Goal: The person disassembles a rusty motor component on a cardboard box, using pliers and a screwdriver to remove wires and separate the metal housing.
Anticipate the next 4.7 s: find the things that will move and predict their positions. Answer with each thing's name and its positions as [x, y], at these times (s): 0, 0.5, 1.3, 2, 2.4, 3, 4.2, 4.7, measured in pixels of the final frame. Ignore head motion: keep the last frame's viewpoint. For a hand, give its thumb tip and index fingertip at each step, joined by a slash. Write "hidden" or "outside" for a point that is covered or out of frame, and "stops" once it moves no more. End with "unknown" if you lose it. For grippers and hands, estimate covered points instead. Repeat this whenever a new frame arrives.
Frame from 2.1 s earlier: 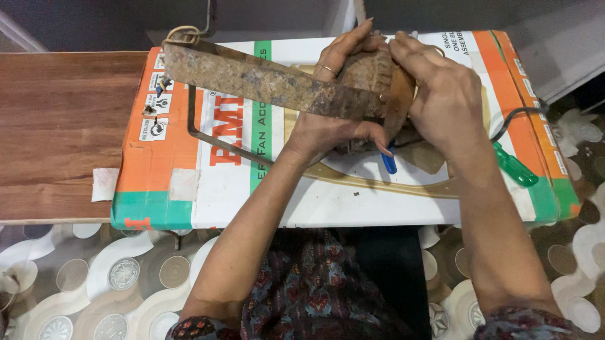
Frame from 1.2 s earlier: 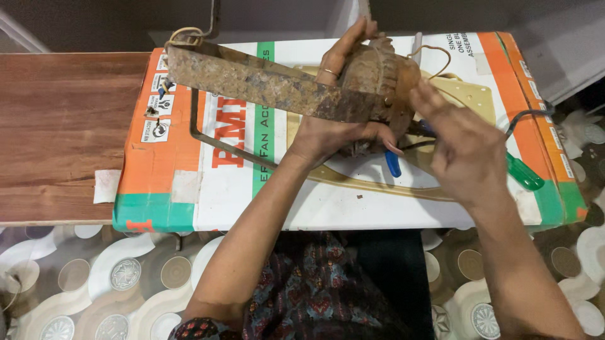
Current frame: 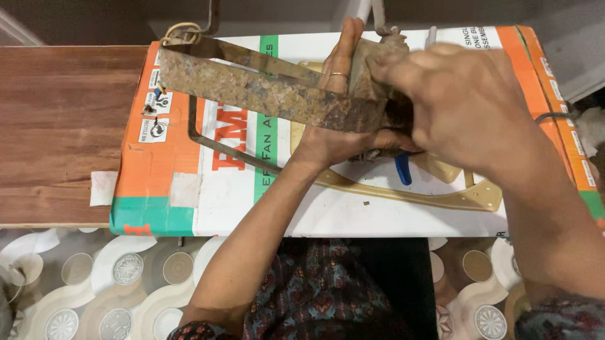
folded brown sandpaper: hidden hidden hidden hidden [423, 103] [418, 90] [445, 115] [427, 112]
left hand: [411, 149]/[345, 27] [406, 146]/[342, 24] [407, 144]/[346, 22] [407, 141]/[362, 26] [408, 144]/[362, 31] [408, 142]/[375, 35] [408, 138]/[384, 50] [407, 141]/[383, 54]
right hand: [414, 97]/[390, 71] [410, 113]/[384, 83] [398, 55]/[368, 29] [419, 87]/[384, 47] [435, 101]/[406, 68] [437, 122]/[422, 70] [433, 113]/[447, 98] [407, 126]/[428, 104]

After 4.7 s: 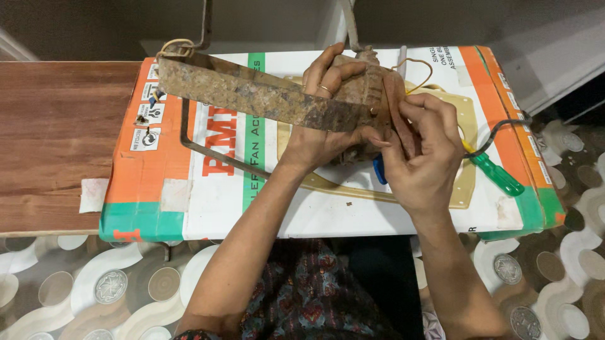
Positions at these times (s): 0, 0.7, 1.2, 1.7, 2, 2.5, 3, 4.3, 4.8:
folded brown sandpaper: [401, 117] [392, 120] [394, 90] hidden hidden hidden hidden hidden hidden
right hand: [384, 129]/[402, 110] [373, 154]/[389, 110] [370, 159]/[385, 105] [377, 157]/[389, 103] [382, 136]/[391, 84] [389, 114]/[393, 70] [396, 99]/[389, 65] [433, 115]/[440, 69] [378, 142]/[389, 102]

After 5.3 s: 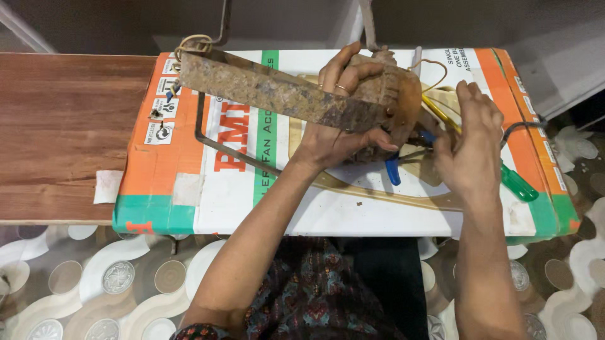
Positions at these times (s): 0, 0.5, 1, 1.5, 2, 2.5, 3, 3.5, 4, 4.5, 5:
white-handled pliers: [417, 61] [417, 61] [417, 61] [417, 61] [417, 61] [415, 65] [449, 73] [477, 89] [432, 120] [419, 133] [433, 131]
blue-handled wire cutters: [394, 157] [402, 161] [472, 163] [429, 112] [393, 163] stops
folded brown sandpaper: [428, 123] hidden hidden hidden hidden hidden [427, 147] stops
left hand: [393, 152]/[376, 70] [396, 149]/[376, 69] [394, 155]/[378, 68] [395, 145]/[374, 67] [394, 153]/[372, 64] [397, 149]/[374, 66] [395, 154]/[373, 66] [395, 164]/[376, 70] [401, 148]/[376, 70] [404, 132]/[380, 63] [402, 134]/[375, 67]
right hand: [447, 137]/[463, 89] [397, 148]/[398, 123] [492, 172]/[469, 141] [416, 117]/[420, 102] [449, 139]/[425, 125] [399, 86]/[423, 81] [437, 79]/[433, 81] [517, 80]/[513, 76] [464, 136]/[466, 128] [419, 165]/[438, 149] [461, 153]/[464, 144]

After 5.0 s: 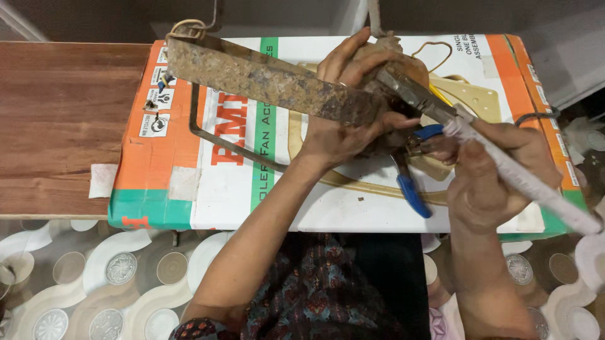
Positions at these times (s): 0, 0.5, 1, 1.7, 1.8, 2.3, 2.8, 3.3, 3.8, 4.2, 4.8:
white-handled pliers: [458, 125] [475, 103] [465, 87] [453, 104] [460, 108] [464, 123] [465, 125] [466, 140] [464, 135] [475, 137] [484, 132]
left hand: [413, 126]/[387, 52] [423, 161]/[410, 145] [445, 148]/[450, 117] [451, 153]/[460, 126] [456, 159]/[463, 136] [463, 176]/[462, 163] [460, 179]/[459, 167] [462, 191]/[458, 180] [466, 186]/[464, 176] [486, 128]/[501, 75] [490, 125]/[481, 112]
right hand: [478, 149]/[482, 138] [538, 96]/[494, 105] [488, 86]/[469, 118] [467, 107]/[461, 100] [475, 105]/[472, 98] [479, 122]/[478, 114] [482, 120]/[483, 117] [484, 136]/[490, 129] [482, 132]/[485, 129] [497, 116]/[493, 102] [504, 139]/[508, 109]

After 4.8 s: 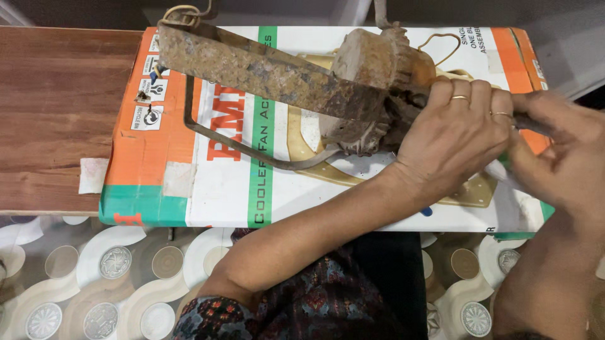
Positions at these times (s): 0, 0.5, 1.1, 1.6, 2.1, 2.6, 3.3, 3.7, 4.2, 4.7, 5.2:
white-handled pliers: [482, 127] [488, 130] [469, 111] [470, 111] [467, 110] [460, 67] [450, 146] [467, 117] [470, 105] [462, 129] [464, 104]
left hand: [489, 120]/[480, 106] [490, 106]/[482, 91] [398, 161]/[374, 129] [434, 147]/[436, 54] [423, 141]/[428, 50] [424, 130]/[425, 7] [413, 137]/[418, 11] [418, 140]/[418, 11] [419, 138]/[414, 14] [420, 134]/[417, 14] [423, 137]/[419, 13]
right hand: [503, 135]/[508, 104] [493, 165]/[517, 123] [499, 153]/[502, 119] [499, 144]/[500, 113] [471, 138]/[502, 117] [488, 60]/[493, 34] [459, 196]/[477, 167] [484, 151]/[503, 128] [493, 135]/[507, 98] [490, 164]/[497, 135] [470, 121]/[504, 104]

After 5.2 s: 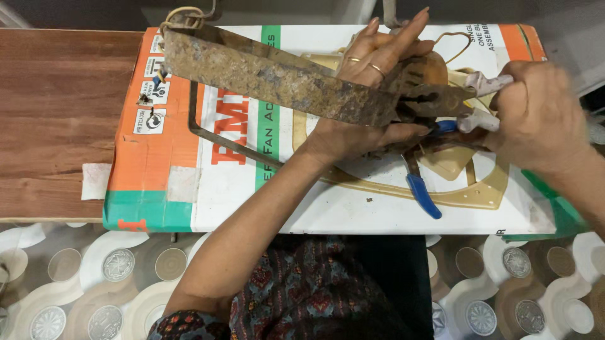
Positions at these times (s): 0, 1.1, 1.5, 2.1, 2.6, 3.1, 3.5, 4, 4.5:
rusty motor with metal brackets: [388, 92] [386, 94] [388, 95] [390, 95] [391, 92] [388, 87] [363, 84] [359, 98] [358, 97]
white-handled pliers: [471, 102] [453, 151] [457, 149] [460, 117] [461, 86] [466, 118] [458, 142] [457, 119] [422, 116]
left hand: [431, 138]/[431, 11] [424, 135]/[424, 12] [420, 137]/[427, 11] [431, 133]/[405, 28] [423, 74]/[400, 36] [404, 68]/[382, 16] [400, 39]/[369, 9] [361, 73]/[355, 42] [360, 75]/[351, 43]
right hand: [477, 119]/[513, 102] [460, 202]/[485, 174] [471, 188]/[488, 167] [479, 145]/[483, 124] [449, 143]/[440, 123] [462, 171]/[452, 138] [466, 191]/[453, 156] [453, 158]/[454, 130] [416, 133]/[429, 126]

